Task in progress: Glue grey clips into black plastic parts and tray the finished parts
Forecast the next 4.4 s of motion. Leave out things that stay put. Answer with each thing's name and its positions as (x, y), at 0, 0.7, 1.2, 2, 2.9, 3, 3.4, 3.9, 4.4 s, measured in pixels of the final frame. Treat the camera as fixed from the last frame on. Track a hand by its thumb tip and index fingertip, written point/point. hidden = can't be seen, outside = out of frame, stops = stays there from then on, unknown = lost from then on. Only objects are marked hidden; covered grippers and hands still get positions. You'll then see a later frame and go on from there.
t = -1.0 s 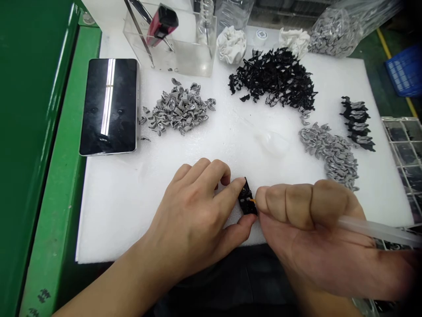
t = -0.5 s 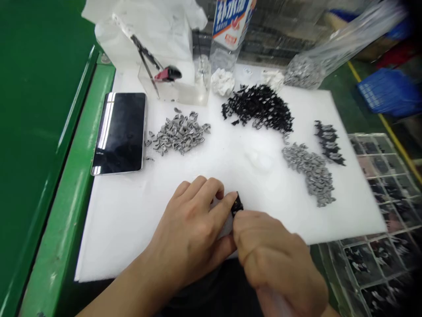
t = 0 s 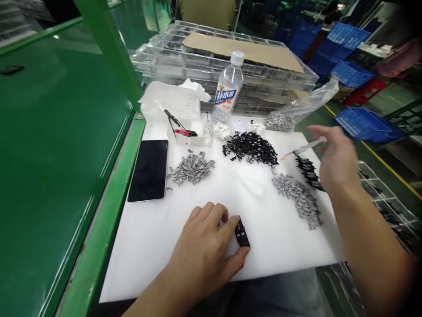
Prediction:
small grey clip: hidden hidden (207, 179) (256, 224) (245, 234) stops
right hand: (339, 130)/(303, 132) (230, 187)/(233, 191) (214, 176)/(213, 183) (266, 225)/(259, 224) (256, 237)/(252, 235) (253, 239)/(249, 236) (253, 239)/(246, 231) (255, 238)/(249, 231) (258, 252)/(243, 238)

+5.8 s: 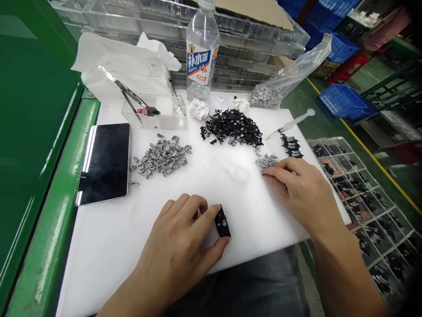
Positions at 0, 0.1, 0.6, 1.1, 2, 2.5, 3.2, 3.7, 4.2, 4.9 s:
small grey clip: hidden (265, 175) (240, 218) (221, 226) (220, 225) (220, 226) (219, 225) (221, 226) stops
left hand: (219, 232)/(220, 209) (220, 234)/(221, 210) (221, 235)/(220, 209) (223, 234)/(221, 210) (222, 238)/(219, 211) (221, 236)/(219, 212) (221, 237)/(220, 210) (214, 235)/(221, 215) (212, 233)/(222, 220) (214, 232)/(220, 216)
right hand: (270, 177)/(265, 173) (270, 178)/(267, 175) (249, 221)/(245, 218) (236, 229)/(227, 224) (229, 243)/(218, 233) (232, 241)/(218, 231) (235, 242)/(220, 237) (235, 226)/(220, 212) (234, 224)/(221, 215) (234, 228)/(229, 210)

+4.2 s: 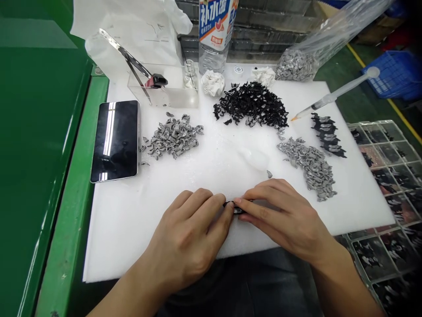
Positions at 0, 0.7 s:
right hand: (248, 212)/(235, 202) (248, 216)/(244, 197)

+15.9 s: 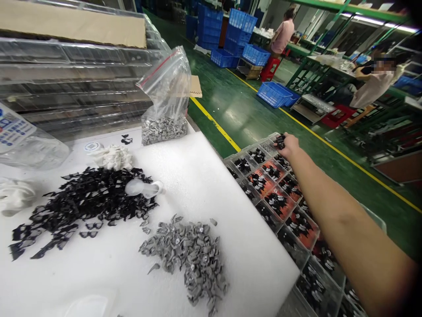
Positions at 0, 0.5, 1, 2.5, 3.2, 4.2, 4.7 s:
bunch of black plastic parts: (280, 142) (233, 180) outside outside stops
translucent squeeze bottle: (89, 307) (89, 307) hidden outside outside outside outside

